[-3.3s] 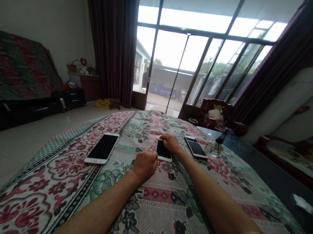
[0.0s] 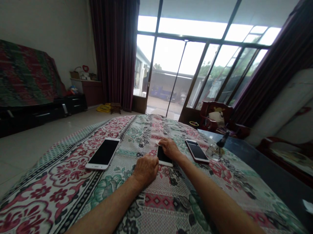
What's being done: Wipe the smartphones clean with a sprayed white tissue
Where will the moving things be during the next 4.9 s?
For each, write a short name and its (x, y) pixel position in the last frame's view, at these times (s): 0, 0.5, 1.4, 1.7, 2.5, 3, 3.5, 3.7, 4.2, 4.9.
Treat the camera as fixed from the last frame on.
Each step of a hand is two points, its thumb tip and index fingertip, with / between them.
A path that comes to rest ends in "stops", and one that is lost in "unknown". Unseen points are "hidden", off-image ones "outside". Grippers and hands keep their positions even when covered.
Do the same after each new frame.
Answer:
small white tissue wad: (159, 142) (158, 155) (159, 141) (161, 146) (160, 149) (160, 142) (161, 159) (161, 157) (164, 143) (162, 161)
right hand: (163, 145)/(158, 146) (165, 159)/(158, 159) (164, 143)/(158, 144) (167, 150)/(161, 150) (166, 151)/(160, 152) (164, 143)/(159, 144) (168, 164)/(160, 164) (167, 160)/(160, 162) (169, 144)/(163, 144) (170, 164)/(163, 165)

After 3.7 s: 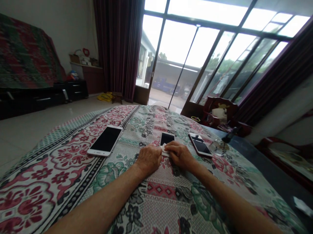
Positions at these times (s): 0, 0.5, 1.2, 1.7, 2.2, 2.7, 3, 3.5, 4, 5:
small white tissue wad: (164, 148) (168, 134) (166, 152) (166, 133) (162, 145) (164, 139) (167, 134) (168, 139) (163, 146) (163, 135)
right hand: (170, 151)/(163, 153) (172, 136)/(166, 135) (173, 155)/(166, 156) (170, 135)/(165, 134) (169, 149)/(162, 149) (170, 143)/(163, 142) (170, 137)/(165, 136) (173, 143)/(167, 141) (169, 149)/(163, 149) (168, 137)/(162, 137)

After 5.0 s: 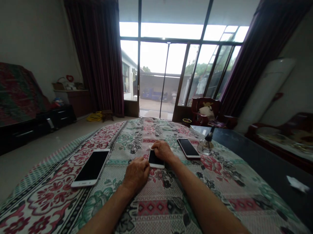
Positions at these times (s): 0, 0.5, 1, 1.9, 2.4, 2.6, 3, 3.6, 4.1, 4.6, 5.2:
small white smartphone: (156, 158) (156, 158) (157, 157) (154, 157) (150, 156) (150, 157) (155, 156) (150, 157) (153, 155) (153, 156) (150, 157)
small white tissue wad: (152, 147) (149, 147) (155, 144) (157, 145) (151, 147) (149, 148) (141, 157) (151, 147) (142, 151) (144, 150) (151, 151)
left hand: (147, 165)/(148, 170) (147, 165)/(147, 170) (147, 165)/(147, 169) (150, 167)/(145, 154) (143, 163)/(140, 150) (143, 163)/(141, 151) (142, 163)/(141, 151) (145, 163)/(140, 150) (143, 163)/(143, 150) stops
right hand: (156, 148)/(151, 149) (153, 148)/(148, 149) (159, 145)/(154, 144) (160, 148)/(157, 149) (155, 149)/(150, 149) (153, 149)/(149, 149) (143, 155)/(140, 156) (155, 149)/(151, 149) (147, 154)/(143, 156) (149, 152)/(144, 153) (154, 152)/(152, 153)

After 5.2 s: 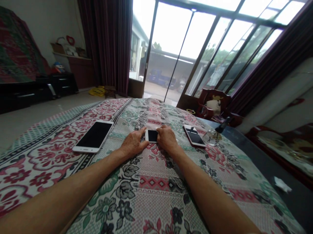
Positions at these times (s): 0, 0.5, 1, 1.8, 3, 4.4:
small white tissue wad: (156, 132) (161, 134) hidden hidden (148, 135) (169, 131)
right hand: (159, 133)/(157, 134) (164, 138)/(160, 138) (163, 137)/(159, 133) (169, 136)/(166, 133) (150, 145)/(149, 138) (170, 138)/(167, 137)

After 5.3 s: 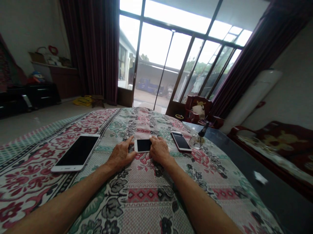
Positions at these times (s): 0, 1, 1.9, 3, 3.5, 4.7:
small white tissue wad: (151, 138) (145, 142) (142, 139) (136, 143) (155, 146) (138, 146)
left hand: (134, 151)/(135, 135) (134, 150)/(136, 147) stops
right hand: (153, 145)/(149, 143) (145, 153)/(142, 148) (143, 149)/(140, 143) (139, 149)/(134, 146) (160, 152)/(152, 152) (142, 156)/(135, 151)

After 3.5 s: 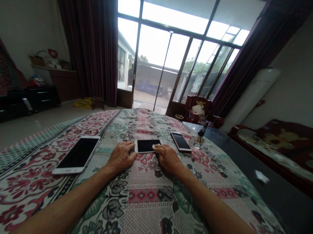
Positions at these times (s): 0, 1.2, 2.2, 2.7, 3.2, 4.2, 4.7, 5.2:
small white smartphone: (148, 146) (149, 145) (148, 150) (146, 154) stops
small white tissue wad: (155, 147) (138, 147) (141, 145) (142, 143) (144, 145) (140, 136) (147, 143) (141, 140)
left hand: (135, 152)/(137, 147) (135, 152)/(137, 149) (132, 149)/(137, 144) (136, 151)/(135, 153) (148, 166)/(141, 151) (144, 164)/(142, 152) stops
right hand: (160, 152)/(152, 153) (142, 157)/(135, 152) (164, 149)/(157, 151) (147, 151)/(141, 151) (153, 152)/(146, 154) (144, 142)/(140, 145) (153, 151)/(146, 153) (147, 145)/(140, 146)

